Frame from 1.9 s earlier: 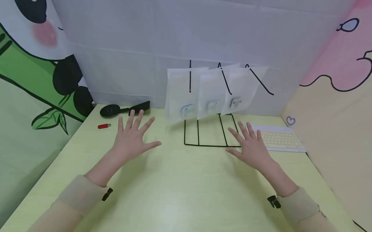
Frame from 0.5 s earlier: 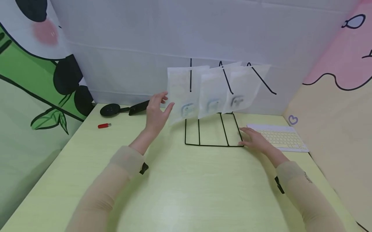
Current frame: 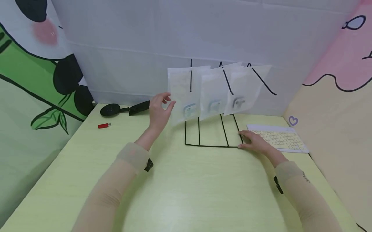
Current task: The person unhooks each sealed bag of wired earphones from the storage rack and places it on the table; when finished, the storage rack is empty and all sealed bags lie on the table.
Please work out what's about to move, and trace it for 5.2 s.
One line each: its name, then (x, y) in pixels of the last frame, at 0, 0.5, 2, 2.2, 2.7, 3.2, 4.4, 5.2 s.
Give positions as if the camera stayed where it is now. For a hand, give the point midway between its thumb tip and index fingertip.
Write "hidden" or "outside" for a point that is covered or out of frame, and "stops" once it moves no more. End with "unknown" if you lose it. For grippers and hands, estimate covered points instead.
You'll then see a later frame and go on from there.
white sealed bag with blue earphones: (184, 95) (184, 96) (180, 102) (178, 104) (176, 109) (172, 116) (146, 126) (121, 134)
left hand: (168, 98) (168, 98) (162, 102) (161, 103) (159, 106) (156, 112) (125, 117) (106, 126)

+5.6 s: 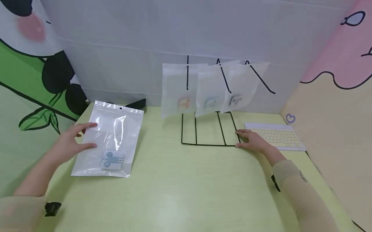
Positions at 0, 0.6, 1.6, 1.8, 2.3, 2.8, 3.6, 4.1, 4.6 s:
white sealed bag with blue earphones: (110, 140) (104, 145) (91, 156) (88, 156) (85, 157) (82, 157) stops
left hand: (93, 134) (88, 145) (75, 153) (72, 153) (69, 154) (73, 142) (115, 101) (151, 94) (165, 90)

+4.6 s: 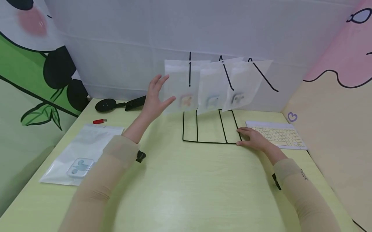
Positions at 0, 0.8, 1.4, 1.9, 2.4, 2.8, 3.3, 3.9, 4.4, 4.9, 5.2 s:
white sealed bag with pink earphones: (181, 86) (183, 89) (182, 91) (183, 93) (182, 96) (181, 99) (181, 105) (178, 117) (170, 124) (158, 133) (150, 139)
left hand: (167, 87) (172, 88) (170, 86) (166, 88) (166, 93) (165, 96) (166, 102) (162, 108) (148, 113) (141, 120) (133, 122)

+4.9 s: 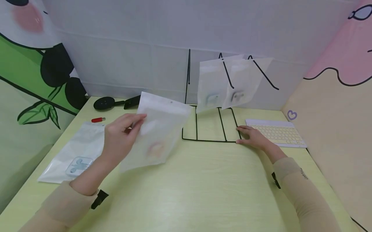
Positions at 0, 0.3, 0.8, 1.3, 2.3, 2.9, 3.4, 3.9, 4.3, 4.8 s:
white sealed bag with pink earphones: (157, 132) (149, 139) (138, 145) (138, 153) (136, 151) (133, 144) stops
left hand: (140, 119) (131, 121) (124, 129) (122, 143) (121, 142) (142, 122) (175, 107) (193, 92) (198, 90) (201, 92)

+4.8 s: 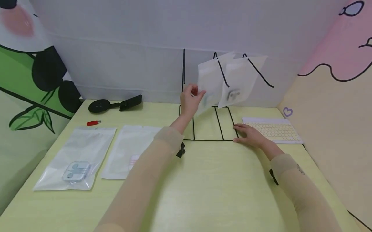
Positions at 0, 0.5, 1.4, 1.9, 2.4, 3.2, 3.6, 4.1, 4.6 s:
white sealed bag with pale blue earphones: (210, 86) (210, 87) (206, 92) (205, 95) (204, 101) (207, 106) (208, 110) (204, 117) (196, 125)
left hand: (197, 91) (196, 92) (191, 92) (189, 93) (188, 97) (186, 105) (188, 107) (184, 114) (178, 123)

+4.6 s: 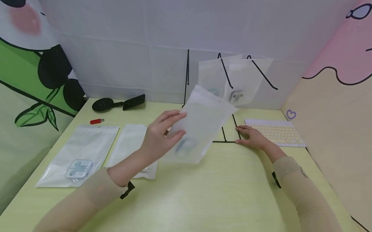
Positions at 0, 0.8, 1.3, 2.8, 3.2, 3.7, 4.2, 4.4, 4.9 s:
white sealed bag with pale blue earphones: (199, 126) (187, 148) (185, 162) (185, 177) stops
left hand: (181, 124) (169, 143) (166, 153) (163, 170) (170, 134) (179, 124) stops

